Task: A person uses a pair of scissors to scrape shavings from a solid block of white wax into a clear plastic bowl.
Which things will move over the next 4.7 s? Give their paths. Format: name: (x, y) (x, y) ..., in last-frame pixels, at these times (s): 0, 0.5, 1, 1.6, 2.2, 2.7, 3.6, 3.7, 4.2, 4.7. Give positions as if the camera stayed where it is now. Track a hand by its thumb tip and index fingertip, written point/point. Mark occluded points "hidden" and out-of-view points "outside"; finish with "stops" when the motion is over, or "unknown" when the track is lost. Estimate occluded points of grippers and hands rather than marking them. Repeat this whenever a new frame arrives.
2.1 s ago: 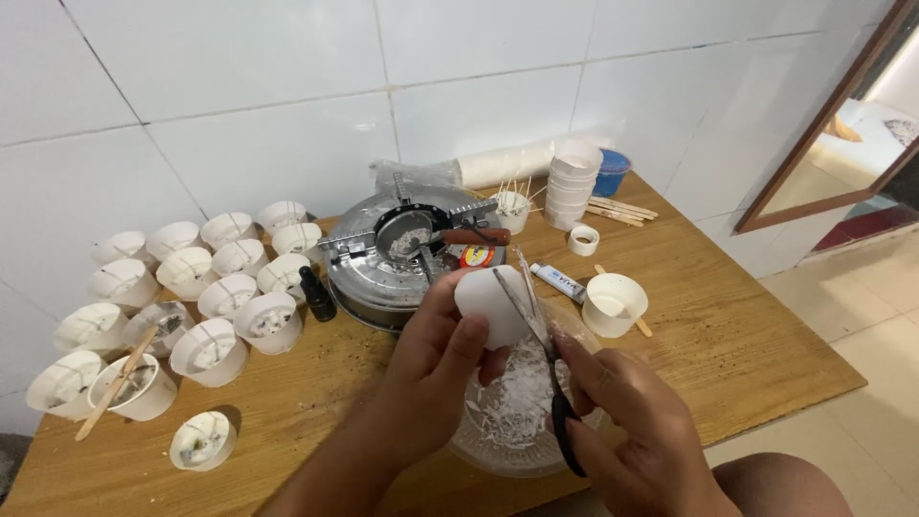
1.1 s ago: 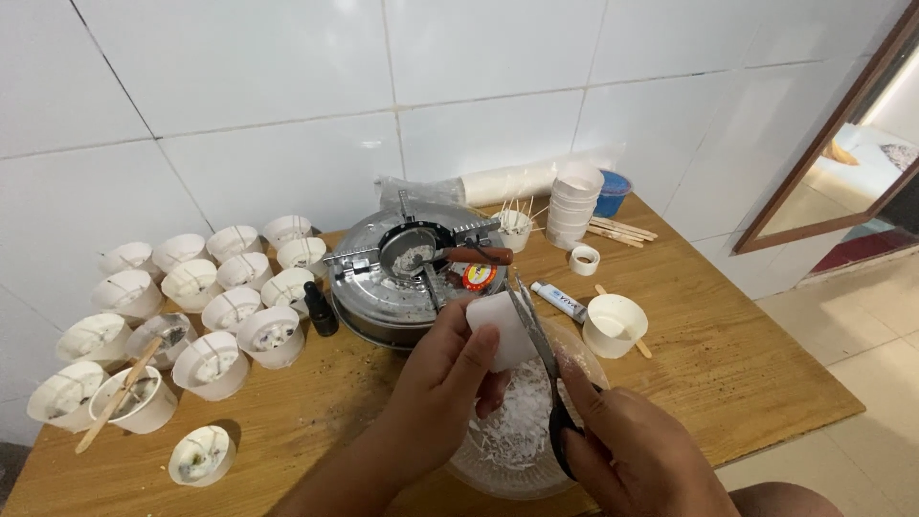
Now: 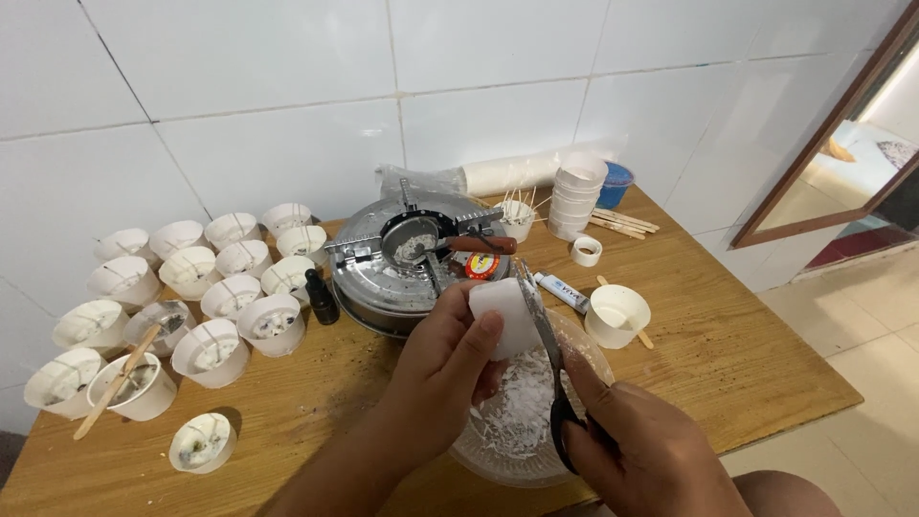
left hand: (492, 315)/(511, 306) (500, 327)/(513, 301) (494, 319)/(508, 305) (489, 318)/(509, 303) (488, 317)/(507, 295) (486, 318)/(509, 301) (487, 319)/(506, 302) (486, 317)/(507, 301) (481, 315)/(502, 298) (473, 310)/(497, 290)
right hand: (574, 431)/(571, 349) (566, 445)/(574, 354) (570, 443)/(565, 350) (569, 442)/(572, 357) (580, 446)/(566, 351) (573, 454)/(569, 361) (579, 444)/(572, 364) (564, 462)/(566, 366) (575, 444)/(567, 364) (557, 450)/(559, 356)

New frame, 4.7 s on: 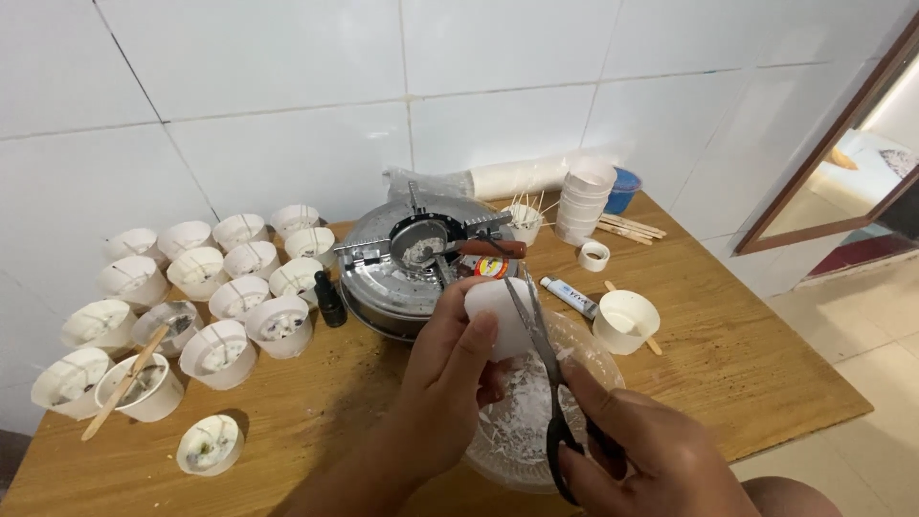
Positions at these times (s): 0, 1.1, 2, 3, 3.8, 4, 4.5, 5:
white wax block: (500, 314) (486, 302) (492, 294) (490, 296) (503, 304) stops
black-handled scissors: (551, 363) (618, 372) (623, 389) (702, 392) (576, 371) (566, 376) (563, 380) (563, 384)
left hand: (486, 314)/(509, 295) (480, 312)/(481, 287) (456, 290)/(502, 270) (446, 282)/(489, 259) (493, 320)/(491, 267) (490, 319)/(492, 259) (492, 319)/(498, 271) (495, 320)/(499, 274)
right hand: (567, 456)/(569, 361) (675, 386)/(608, 391) (659, 467)/(630, 407) (662, 466)/(660, 415) (577, 444)/(580, 366) (570, 441)/(566, 377) (569, 447)/(566, 372) (587, 455)/(577, 368)

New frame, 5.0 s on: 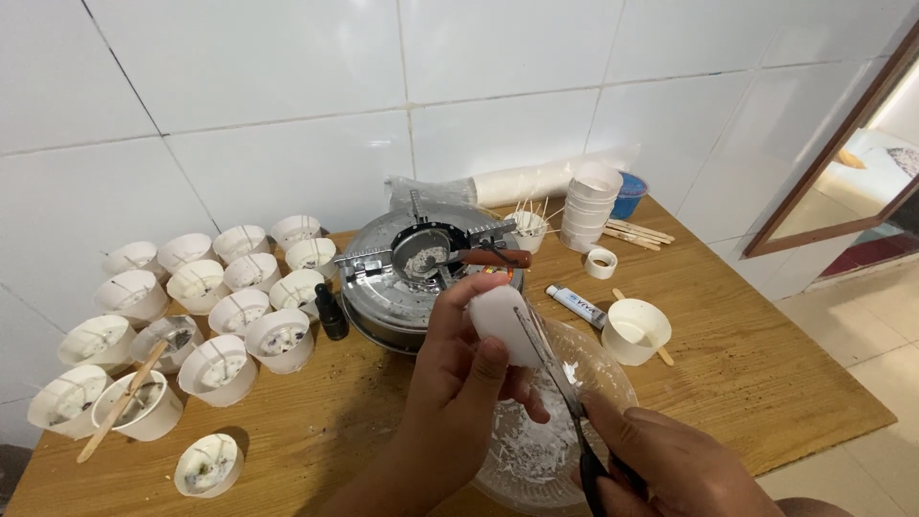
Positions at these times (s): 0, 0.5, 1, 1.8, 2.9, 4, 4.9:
right hand: (598, 476)/(586, 384) (595, 468)/(564, 394) (600, 475)/(577, 385) (587, 476)/(569, 387) (597, 481)/(572, 398) (598, 482)/(576, 392) (599, 468)/(573, 382)

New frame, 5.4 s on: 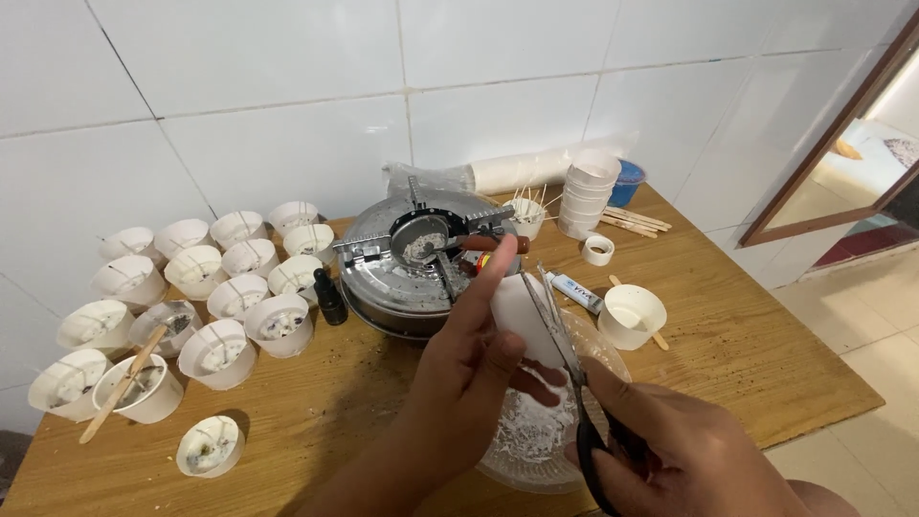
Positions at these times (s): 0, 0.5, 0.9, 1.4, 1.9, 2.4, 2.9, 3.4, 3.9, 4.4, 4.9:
white wax block: (528, 319) (529, 318) (479, 284) (495, 296) (497, 298) (500, 301) (506, 307) (493, 295) (497, 300) (509, 307) (510, 309)
black-handled scissors: (574, 371) (578, 358) (554, 381) (564, 380) (564, 380) (568, 375) (567, 374) (558, 377) (559, 375) stops
left hand: (521, 332)/(508, 246) (518, 332)/(506, 243) (466, 298)/(468, 244) (489, 311)/(490, 255) (492, 314)/(492, 260) (498, 313)/(495, 260) (503, 319)/(505, 266) (489, 310)/(487, 257) (497, 319)/(493, 263) (504, 321)/(504, 268) (506, 322)/(506, 269)
right hand: (597, 446)/(570, 352) (602, 431)/(566, 348) (577, 461)/(564, 371) (576, 458)/(565, 371) (580, 458)/(561, 377) (588, 452)/(576, 369) (576, 452)/(569, 363) (574, 455)/(557, 365) (582, 465)/(560, 368) (584, 458)/(570, 367) (581, 452)/(563, 365)

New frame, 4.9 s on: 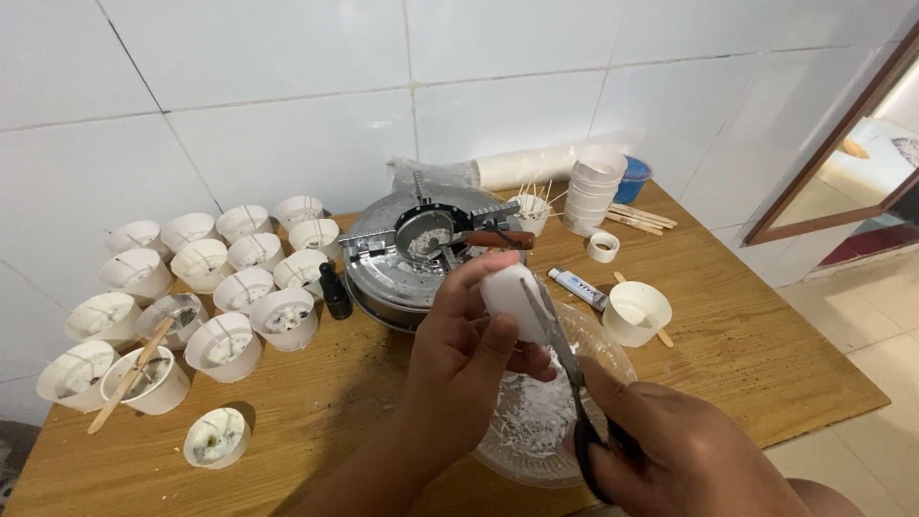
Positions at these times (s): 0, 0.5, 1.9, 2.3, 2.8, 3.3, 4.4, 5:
white wax block: (517, 303) (517, 304) (523, 309) (520, 308) (522, 308) (527, 313) (487, 281) (496, 288)
black-handled scissors: (572, 371) (568, 367) (575, 368) (573, 372) (578, 370) (581, 367) (561, 386) (565, 381)
left hand: (513, 316)/(513, 264) (513, 315)/(516, 261) (519, 322)/(525, 269) (514, 321)/(519, 270) (518, 322)/(520, 269) (521, 327)/(526, 272) (482, 297)/(479, 243) (493, 302)/(490, 249)
right hand: (585, 447)/(568, 361) (583, 445)/(570, 361) (583, 445)/(575, 361) (583, 447)/(569, 363) (595, 444)/(570, 371) (597, 441)/(570, 373) (572, 464)/(561, 383) (573, 464)/(560, 380)

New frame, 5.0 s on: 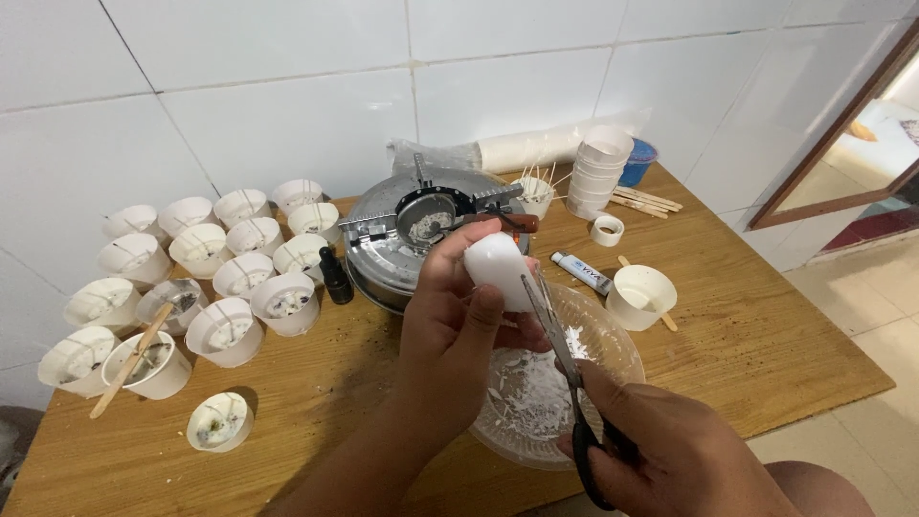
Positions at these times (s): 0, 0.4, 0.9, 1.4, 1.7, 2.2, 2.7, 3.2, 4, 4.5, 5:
white wax block: (500, 271) (509, 277) (524, 288) (530, 295) (540, 299) (526, 306) (528, 302) (521, 301) (537, 284) (525, 270) (540, 286)
black-handled scissors: (569, 366) (574, 360) (576, 358) (581, 348) (595, 340) (646, 350) (666, 342) (645, 336) (640, 341) (626, 332) (605, 339)
left hand: (497, 286)/(493, 232) (507, 291)/(502, 239) (520, 304)/(521, 248) (526, 310)/(526, 254) (530, 311)/(528, 258) (539, 315)/(543, 269) (543, 309)/(542, 266) (551, 318)/(513, 254) (555, 333)/(521, 239) (552, 327)/(507, 224) (540, 320)/(530, 244)
right hand: (576, 448)/(564, 365) (576, 440)/(565, 361) (587, 445)/(569, 350) (603, 429)/(577, 346) (611, 401)/(587, 339) (704, 380)/(661, 332) (729, 362)/(686, 320) (664, 378)/(653, 331) (633, 421)/(648, 345) (641, 378)/(632, 334) (595, 401)/(623, 351)

